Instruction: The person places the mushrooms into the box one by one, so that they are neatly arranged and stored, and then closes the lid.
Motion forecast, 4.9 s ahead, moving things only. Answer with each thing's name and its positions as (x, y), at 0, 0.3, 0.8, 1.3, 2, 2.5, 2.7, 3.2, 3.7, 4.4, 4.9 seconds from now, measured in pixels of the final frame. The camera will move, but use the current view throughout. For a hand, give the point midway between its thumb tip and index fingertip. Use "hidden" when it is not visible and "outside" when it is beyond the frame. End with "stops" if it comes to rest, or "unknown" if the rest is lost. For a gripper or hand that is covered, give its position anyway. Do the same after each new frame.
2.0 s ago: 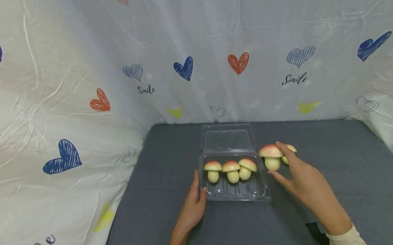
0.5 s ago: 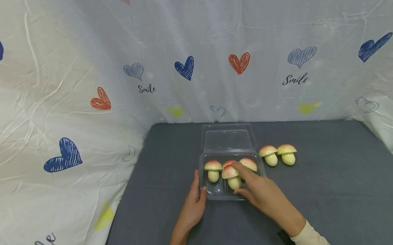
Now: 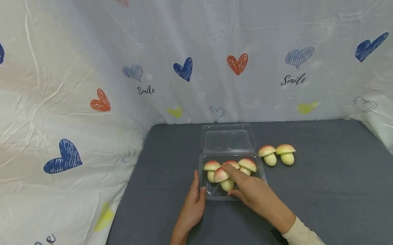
red-capped toy mushroom: (224, 179) (221, 179) (216, 181) (214, 182) (212, 187) stops
right hand: (225, 183) (221, 183) (217, 184) (216, 184) (215, 185) (216, 185) (217, 185) (217, 183) (219, 175) (239, 162) (257, 157)

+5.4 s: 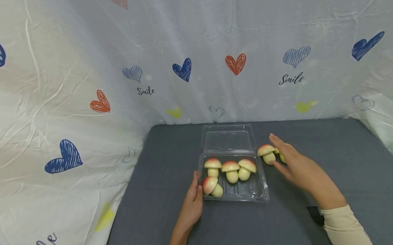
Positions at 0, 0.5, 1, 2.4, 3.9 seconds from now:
red-capped toy mushroom: (282, 154) (282, 154) (282, 154) (285, 152) (289, 148)
right hand: (270, 152) (282, 151) (285, 152) (284, 151) (290, 149)

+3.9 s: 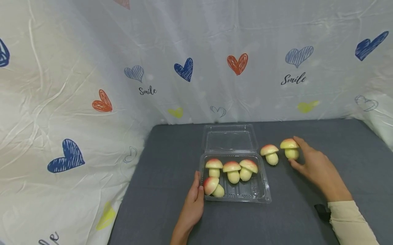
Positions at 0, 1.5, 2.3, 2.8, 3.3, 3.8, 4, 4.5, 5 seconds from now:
red-capped toy mushroom: (290, 148) (276, 150) (264, 157) (256, 164) (248, 169) (239, 176) (237, 177) (233, 182) (230, 183)
right hand: (292, 149) (279, 153) (267, 160) (255, 166) (252, 170) (243, 178) (240, 181) (235, 184) (233, 186)

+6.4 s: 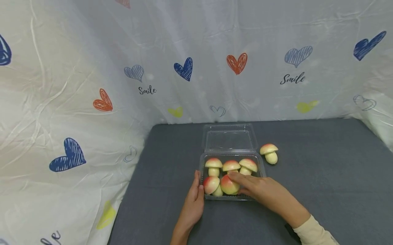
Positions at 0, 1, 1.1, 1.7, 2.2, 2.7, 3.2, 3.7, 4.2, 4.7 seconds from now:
right hand: (234, 185) (245, 172) (247, 170) (262, 158) (271, 155) (271, 154) stops

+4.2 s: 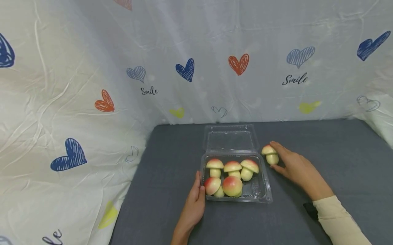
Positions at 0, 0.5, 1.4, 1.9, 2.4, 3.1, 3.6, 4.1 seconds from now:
red-capped toy mushroom: (271, 154) (270, 153) (264, 161) (258, 167) (254, 174) (253, 179) stops
right hand: (271, 155) (270, 155) (265, 163) (259, 170) (255, 177) (254, 182) stops

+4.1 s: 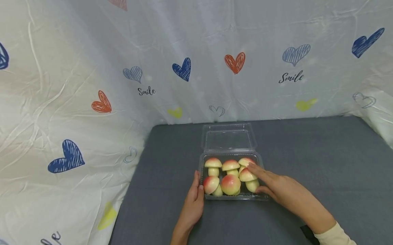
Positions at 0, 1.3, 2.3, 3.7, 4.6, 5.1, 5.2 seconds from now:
clear plastic box's hinged lid: (228, 137) (228, 137) (228, 137) (229, 137) (229, 134) (229, 126) (229, 125)
right hand: (251, 180) (253, 184) (260, 160) (257, 135) (257, 129) (258, 126) (259, 126)

